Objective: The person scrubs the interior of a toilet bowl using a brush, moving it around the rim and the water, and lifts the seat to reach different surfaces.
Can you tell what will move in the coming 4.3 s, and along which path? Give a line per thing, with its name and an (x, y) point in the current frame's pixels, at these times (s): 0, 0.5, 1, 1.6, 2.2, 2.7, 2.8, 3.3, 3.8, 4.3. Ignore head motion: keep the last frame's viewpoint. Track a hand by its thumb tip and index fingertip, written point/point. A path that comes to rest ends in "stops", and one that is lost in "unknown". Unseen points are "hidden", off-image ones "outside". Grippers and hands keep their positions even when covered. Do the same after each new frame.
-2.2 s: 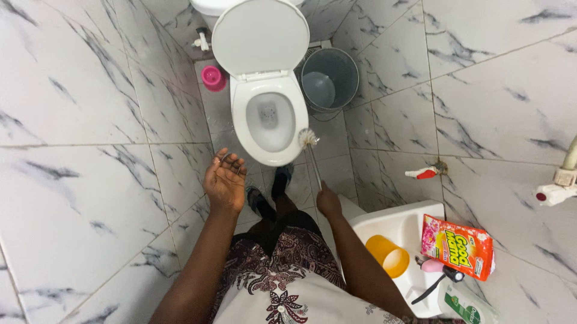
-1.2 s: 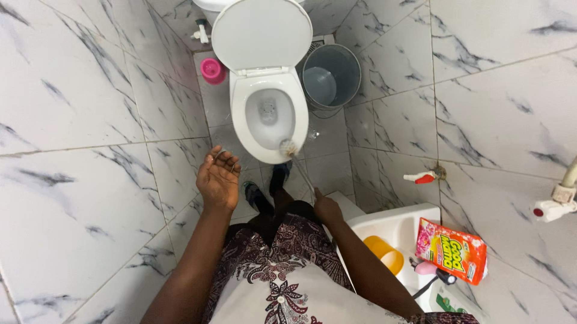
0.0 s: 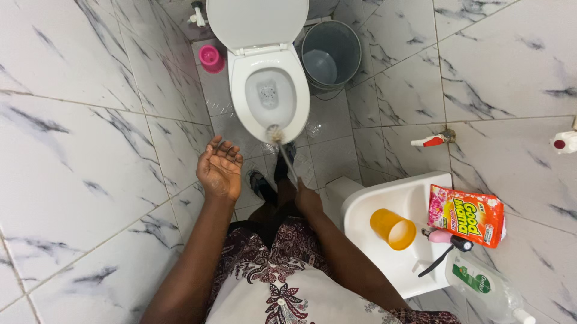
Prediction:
toilet brush with metal handle: (288, 162) (276, 156) (269, 149) (259, 114) (283, 87) (287, 85) (279, 88) (290, 91) (248, 106) (263, 120)
left hand: (209, 146)/(220, 138) (204, 147)/(215, 137) (198, 141)/(210, 132) (194, 129)/(204, 120) (192, 136)/(201, 129) (197, 126)/(208, 119) (197, 125)/(207, 118) (200, 113)/(210, 106) (186, 87)/(198, 81) (164, 101)/(176, 91)
right hand: (299, 191)/(300, 176) (291, 181)/(290, 168) (286, 171)/(285, 160) (277, 133)/(275, 124) (294, 108)/(296, 99) (294, 110)/(295, 100) (290, 108)/(290, 97) (300, 111)/(302, 102) (263, 127)/(263, 116) (278, 143)/(280, 131)

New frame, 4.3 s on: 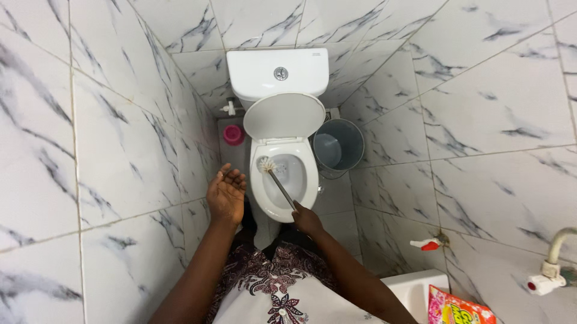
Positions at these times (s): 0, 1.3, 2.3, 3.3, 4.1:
toilet brush with metal handle: (283, 191) (298, 184) (299, 139) stops
white toilet lid: (284, 117) (284, 117) (284, 117) (284, 117) (296, 117)
left hand: (220, 173)/(229, 166) (223, 195)/(232, 189) (213, 209)/(220, 201) (221, 200)/(229, 194) (225, 189)/(234, 184)
right hand: (294, 213)/(296, 202) (305, 202)/(303, 205) (313, 150)/(313, 151) (304, 148)/(303, 149) (307, 153)/(306, 152)

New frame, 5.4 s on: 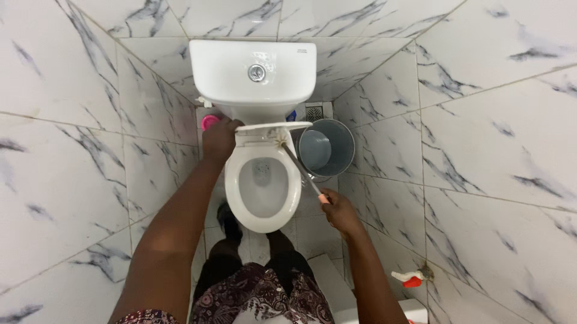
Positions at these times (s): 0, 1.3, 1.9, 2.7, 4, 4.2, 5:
toilet brush with metal handle: (306, 173) (265, 169) (269, 177) (258, 194) (268, 214) (267, 215) (270, 205)
white toilet lid: (273, 127) (262, 114) (263, 117) (259, 117) (253, 129) (254, 133) (254, 123)
left hand: (236, 131)/(241, 127) (226, 126)/(243, 100) (224, 128)/(244, 102) (227, 130)/(240, 104) (216, 120)/(229, 113) (220, 121)/(232, 115) (227, 119)/(230, 102)
right hand: (321, 207)/(319, 191) (275, 197)/(276, 188) (273, 218)/(276, 198) (265, 222)/(263, 212) (273, 251)/(277, 237) (272, 245)/(275, 236) (274, 233)/(275, 226)

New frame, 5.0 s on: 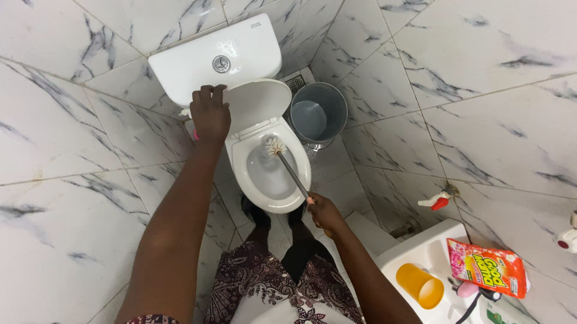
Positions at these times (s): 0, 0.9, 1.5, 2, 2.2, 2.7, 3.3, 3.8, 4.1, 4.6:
toilet brush with metal handle: (294, 176) (288, 159) (287, 163) (279, 167) (284, 172) (319, 205) (331, 206) (329, 185) (318, 167) (281, 170)
left hand: (226, 105)/(224, 86) (242, 198)/(243, 194) (249, 222)/(252, 214) (248, 243)/(251, 231) (244, 244)/(247, 232) (234, 239)/(238, 226) (243, 234)/(246, 224) (239, 231)/(242, 223) (238, 231)/(242, 222) (235, 237)/(237, 228)
right hand: (308, 201)/(305, 195) (295, 188)/(296, 173) (302, 185)/(301, 170) (302, 182)/(297, 168) (303, 186)/(297, 172) (343, 227)/(331, 211) (343, 234)/(341, 215) (341, 211)/(339, 193) (331, 195)/(330, 176) (303, 187)/(295, 172)

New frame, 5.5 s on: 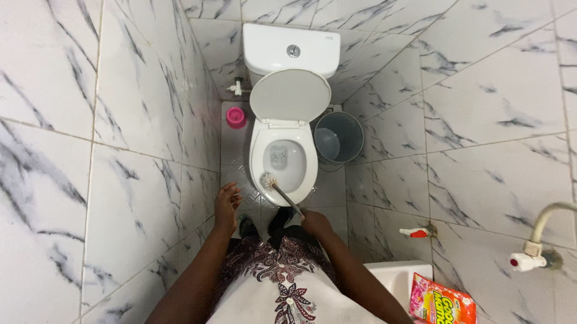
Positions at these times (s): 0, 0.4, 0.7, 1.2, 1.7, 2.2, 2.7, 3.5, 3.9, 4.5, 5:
toilet brush with metal handle: (288, 200) (292, 206) (292, 211) (300, 212) (317, 198) (302, 192) (297, 195) (309, 190) (328, 178) (339, 172) (330, 160)
white toilet seat: (284, 166) (284, 166) (284, 166) (284, 166) (284, 166) (284, 166) (279, 161) (281, 158) (286, 144) (286, 110) (287, 100)
left hand: (231, 186)/(234, 183) (233, 193)/(235, 190) (236, 198)/(236, 194) (247, 198)/(247, 196) (261, 197)/(259, 197) (267, 194)/(265, 195) (266, 189)/(267, 196) (264, 186)/(266, 188) (271, 155)/(270, 157) (272, 89)/(271, 99) (268, 74)/(269, 85)
right hand: (304, 219)/(301, 207) (301, 227)/(303, 231) (300, 235)/(297, 241) (306, 240)/(301, 241) (308, 229)/(310, 228) (296, 222)/(296, 221) (293, 224)/(295, 224) (307, 227)/(309, 225) (321, 222)/(324, 219) (326, 218)/(328, 215) (319, 200)/(319, 201)

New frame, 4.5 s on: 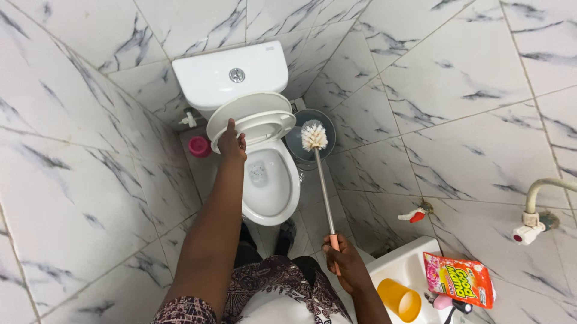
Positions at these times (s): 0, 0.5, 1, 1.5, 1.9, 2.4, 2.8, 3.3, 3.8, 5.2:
toilet brush with metal handle: (325, 193) (312, 182) (295, 207) (281, 191) (274, 188) (274, 195) (265, 205) (263, 180) (266, 178) (260, 181)
white toilet seat: (254, 130) (252, 118) (253, 122) stops
left hand: (231, 118)/(234, 126) (222, 101)/(227, 110) (223, 152)/(229, 153) (223, 190)/(230, 188) (228, 198)/(234, 195) (231, 199)/(236, 196) (223, 209)/(228, 206) (233, 217)/(239, 210) (232, 222)/(243, 217) (233, 226)/(245, 220)
right hand: (324, 247)/(326, 241) (312, 230)/(313, 229) (305, 226)/(306, 219) (285, 208)/(292, 200) (283, 201)/(287, 199) (279, 217)/(282, 201) (271, 211)/(275, 207) (268, 190)/(270, 189) (274, 182)/(270, 184) (268, 192)/(271, 191)

